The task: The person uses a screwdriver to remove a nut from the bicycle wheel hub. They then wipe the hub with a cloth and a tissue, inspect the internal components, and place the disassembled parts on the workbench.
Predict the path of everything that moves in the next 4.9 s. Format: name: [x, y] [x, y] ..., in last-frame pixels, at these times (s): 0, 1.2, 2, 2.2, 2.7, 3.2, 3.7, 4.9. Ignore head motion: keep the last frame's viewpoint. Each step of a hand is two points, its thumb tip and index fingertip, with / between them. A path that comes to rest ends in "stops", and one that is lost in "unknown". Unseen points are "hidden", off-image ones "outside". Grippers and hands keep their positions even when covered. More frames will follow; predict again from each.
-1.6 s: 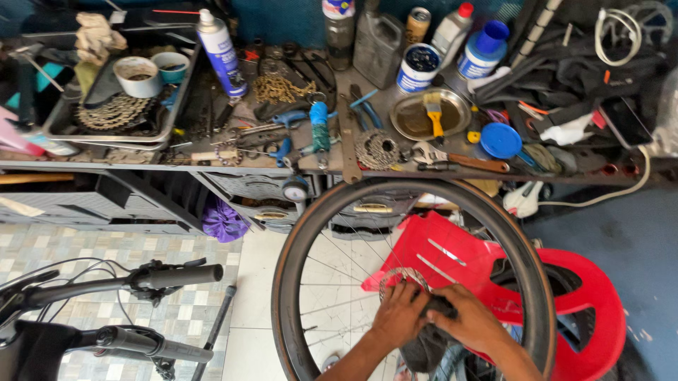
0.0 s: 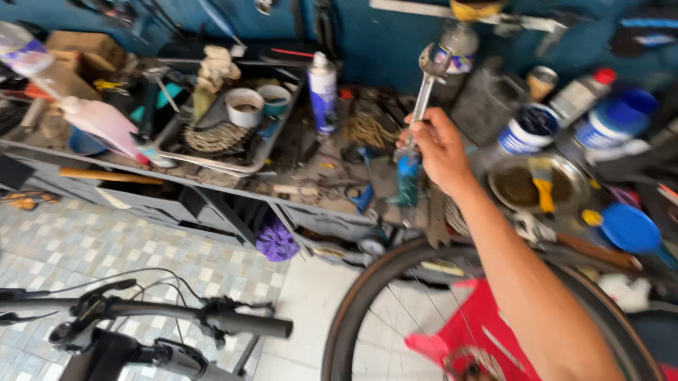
bicycle wheel with disc rotor: hidden outside [502, 374] [499, 374] outside outside outside [528, 357]
silver open-end wrench: [423, 97] outside outside outside outside outside [559, 344] [403, 194]
right hand: [414, 126]/[409, 123] outside outside outside outside outside outside/[581, 353] [423, 200]/[422, 178]

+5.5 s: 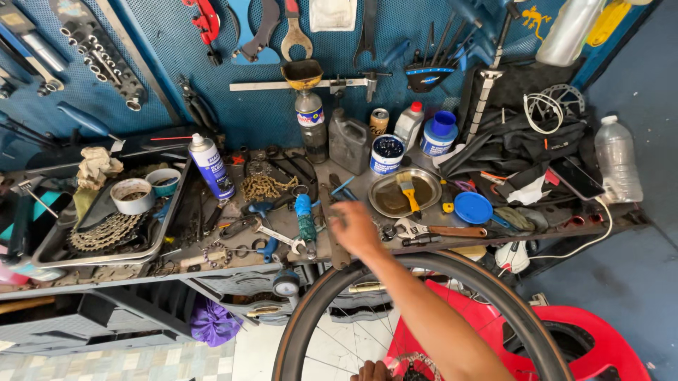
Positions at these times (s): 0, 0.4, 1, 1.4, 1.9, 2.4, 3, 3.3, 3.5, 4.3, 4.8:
bicycle wheel with disc rotor: [418, 349] [417, 355] [410, 362] outside outside outside outside outside stops
screwdriver with black and yellow handle: [443, 185] [446, 187] [468, 191] [482, 336] outside outside outside outside outside outside outside
left hand: [405, 361]/[384, 368] [395, 362]/[377, 376] outside outside outside outside outside outside outside outside outside
right hand: [337, 221]/[338, 207] [441, 214]/[454, 192] [474, 199]/[476, 209] [470, 359]/[472, 349] outside outside outside outside outside outside outside

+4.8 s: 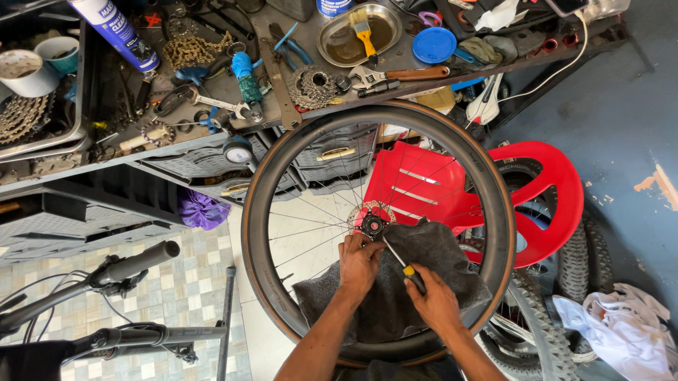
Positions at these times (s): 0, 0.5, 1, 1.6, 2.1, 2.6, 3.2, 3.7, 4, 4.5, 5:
left hand: [381, 250]/[383, 244] [361, 245]/[364, 228] [360, 240]/[375, 215] [362, 237]/[375, 215] [360, 239]/[375, 216] [360, 236]/[374, 215] [364, 239]/[374, 217] [365, 239]/[375, 219] [364, 239]/[374, 218] [370, 241]/[377, 220] [373, 246]/[365, 222]
right hand: [407, 282]/[413, 264] [409, 280]/[413, 257] [405, 281]/[405, 256] [400, 282]/[400, 257] [398, 280]/[400, 256] [400, 281]/[400, 257] [406, 276]/[402, 254] [400, 276]/[397, 255] [398, 276]/[395, 252] [391, 271]/[389, 252] [399, 278]/[398, 259]

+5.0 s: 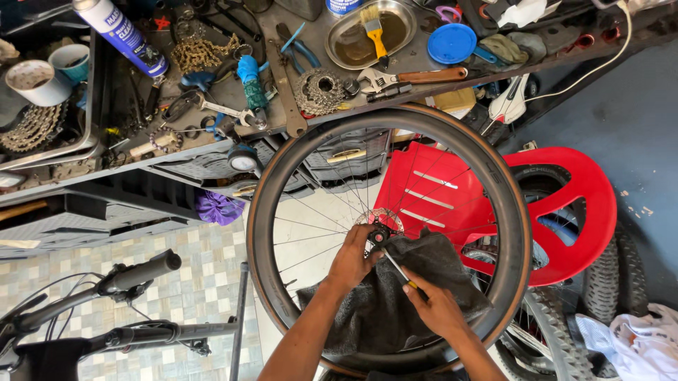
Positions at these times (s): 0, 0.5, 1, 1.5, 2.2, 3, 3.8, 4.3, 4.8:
left hand: [380, 254]/[372, 229] [376, 246]/[378, 224] [376, 245]/[379, 226] [371, 245]/[383, 225] stops

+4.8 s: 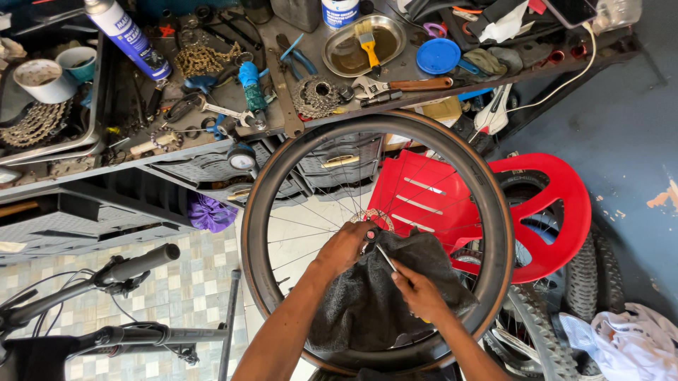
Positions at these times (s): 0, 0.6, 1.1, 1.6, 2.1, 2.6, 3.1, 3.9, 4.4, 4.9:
screwdriver with black and yellow handle: [399, 274] [400, 273] [399, 273] [399, 273] [396, 271] [397, 272] [396, 272] [383, 274] [388, 278] [397, 273]
right hand: [394, 276]/[390, 258] [394, 275]/[394, 253] [394, 274]/[393, 253] [392, 274]/[394, 259] [391, 274]/[394, 253] [390, 274]/[394, 253] [391, 278]/[392, 258] [377, 279]/[381, 260] [381, 281]/[387, 263] [391, 277]/[391, 257]

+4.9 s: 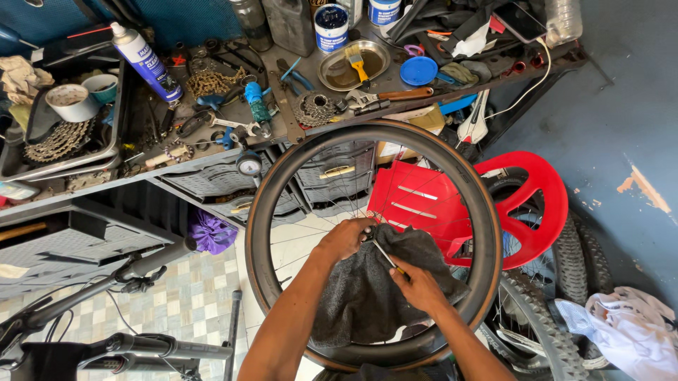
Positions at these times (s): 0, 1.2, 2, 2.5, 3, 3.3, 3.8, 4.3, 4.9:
left hand: [363, 237]/[375, 223] [363, 238]/[375, 222] [364, 238]/[375, 223] [368, 240]/[364, 229] [356, 241]/[368, 226] [363, 239]/[363, 227] [365, 241]/[362, 229] [360, 242]/[366, 224] [355, 238]/[368, 224]

